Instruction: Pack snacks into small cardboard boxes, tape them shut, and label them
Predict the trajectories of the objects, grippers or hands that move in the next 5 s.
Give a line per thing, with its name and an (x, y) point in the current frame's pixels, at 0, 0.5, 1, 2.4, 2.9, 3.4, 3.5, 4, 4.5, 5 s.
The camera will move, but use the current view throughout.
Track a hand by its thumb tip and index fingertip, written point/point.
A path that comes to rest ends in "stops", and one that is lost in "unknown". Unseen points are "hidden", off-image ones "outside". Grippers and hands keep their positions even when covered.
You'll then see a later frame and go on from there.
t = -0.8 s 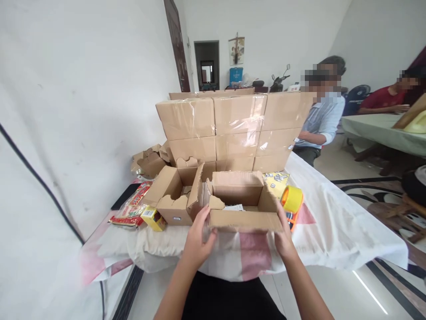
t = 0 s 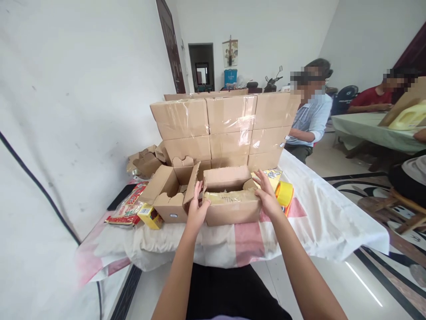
orange and blue tape dispenser with yellow roll: (284, 197) (284, 197) (284, 197) (265, 222) (262, 220) (260, 219) (260, 219) (260, 219) (263, 222) (266, 226)
left hand: (209, 199)/(198, 182) (208, 197)/(207, 181) (213, 197)/(211, 189) (266, 236)/(262, 230) (268, 238)/(262, 234) unknown
right hand: (256, 192)/(257, 172) (251, 188)/(255, 174) (252, 184)/(251, 181) (274, 213)/(268, 211) (284, 209)/(267, 210) (282, 209)/(265, 212) (282, 209)/(266, 215) (282, 211)/(269, 219) (274, 210)/(268, 213) (276, 213)/(268, 210)

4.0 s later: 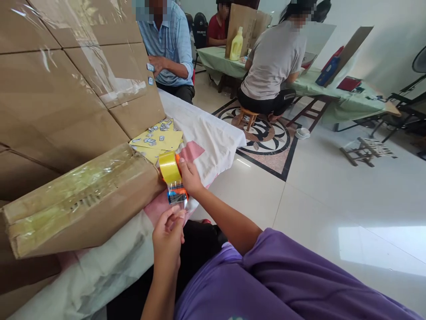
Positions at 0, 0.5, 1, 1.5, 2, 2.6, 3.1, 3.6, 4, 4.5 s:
orange and blue tape dispenser with yellow roll: (172, 178) (173, 175) (175, 174) (171, 177) (168, 182) (169, 183) (167, 181) (162, 194) (167, 196) hidden
left hand: (186, 211)/(178, 207) (187, 205)/(183, 204) (187, 205)/(183, 202) (189, 210)/(189, 209) (189, 208)/(190, 213) (186, 216)/(185, 216) (178, 213)/(181, 220) (180, 229)/(186, 231) (181, 231)/(186, 236) (148, 224)/(155, 235)
right hand: (180, 158)/(175, 173) (170, 163)/(170, 169) (176, 164)/(170, 166) (173, 168)/(168, 171) (174, 164)/(169, 173) (176, 165)/(171, 171) (166, 170)/(169, 170) (180, 158)/(167, 156) (180, 160)/(171, 149) unknown

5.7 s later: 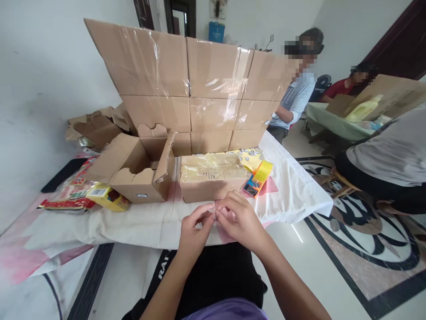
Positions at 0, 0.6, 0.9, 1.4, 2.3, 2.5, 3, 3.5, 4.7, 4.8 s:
strip of clear tape: (216, 212) (232, 163) (232, 165) (228, 165) (228, 162) (229, 162) (229, 163) (228, 166) (233, 169) (232, 168)
left hand: (215, 214)/(214, 207) (202, 203)/(195, 199) (210, 208)/(204, 199) (232, 193)/(236, 182) (240, 188)/(240, 174) (240, 189)/(240, 175) (239, 191)/(239, 176) (239, 191)/(239, 175) (234, 189)/(238, 175) (234, 189)/(238, 175)
right hand: (218, 210)/(217, 214) (235, 158)/(238, 162) (231, 162)/(232, 166) (231, 164)/(232, 167) (229, 163)/(233, 154) (229, 163)/(230, 153) (231, 160)/(230, 153) (232, 163)/(230, 167) (237, 167)/(234, 172) (238, 167)/(232, 170)

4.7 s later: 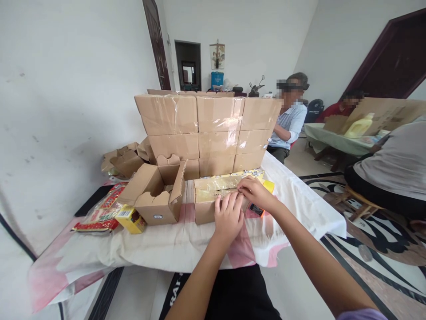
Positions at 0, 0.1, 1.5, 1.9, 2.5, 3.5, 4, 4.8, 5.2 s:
orange and blue tape dispenser with yellow roll: (264, 195) (264, 195) (264, 195) (259, 193) (281, 183) (285, 188) stops
left hand: (240, 208)/(242, 195) (239, 208)/(242, 195) (79, 229)/(70, 224) (112, 244)/(105, 240) (130, 244)/(130, 242) (196, 239)/(201, 239) (197, 237)/(201, 237) stops
right hand: (240, 188)/(237, 192) (241, 188)/(236, 190) (250, 237)/(257, 225) (249, 203)/(268, 189) (274, 195)/(291, 180) (260, 179)/(261, 177) (261, 181)/(259, 179) (260, 179)/(257, 175) (255, 180)/(253, 179)

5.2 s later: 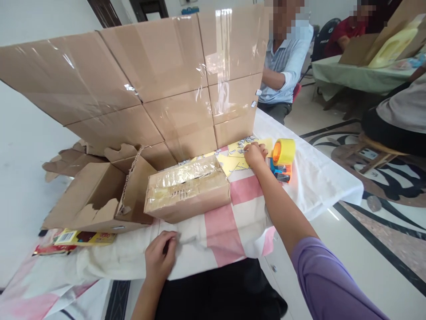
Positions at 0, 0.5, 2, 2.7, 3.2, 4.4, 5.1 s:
small cardboard box with old tape on its flaps: (188, 189) (188, 189) (188, 189) (188, 189) (185, 194) (182, 194) (181, 196)
small white and blue sticker label: hidden hidden (226, 154) (233, 169) (225, 194) stops
left hand: (172, 238)/(176, 236) (173, 237)/(176, 236) (172, 237)/(175, 235) (171, 222)/(162, 214) (161, 207)/(162, 198) (166, 206)/(164, 195) (166, 205)/(165, 195)
right hand: (247, 152)/(244, 151) (246, 149)/(244, 151) (227, 154)/(222, 153) (234, 168)/(233, 166) (228, 193)/(228, 183) (222, 202)/(225, 182) (217, 212)/(231, 184)

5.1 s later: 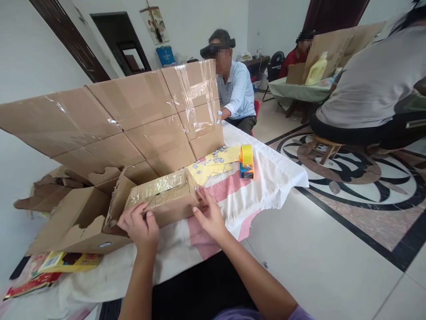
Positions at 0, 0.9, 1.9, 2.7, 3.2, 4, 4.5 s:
small cardboard box with old tape on its flaps: (162, 201) (160, 199) (160, 199) (163, 207) (270, 151) (228, 126) (228, 126)
small white and blue sticker label: (198, 194) hidden hidden hidden hidden (233, 133) (233, 133)
left hand: (150, 211)/(148, 203) (150, 212)/(148, 204) (150, 211)/(148, 204) (152, 221)/(137, 212) (153, 218)/(139, 206) (162, 213)/(158, 204) (132, 236)/(136, 231)
right hand: (194, 209)/(204, 185) (198, 200)/(202, 180) (199, 189)/(195, 185) (186, 226)/(205, 182) (290, 178)/(372, 158) (247, 144)/(254, 128) unknown

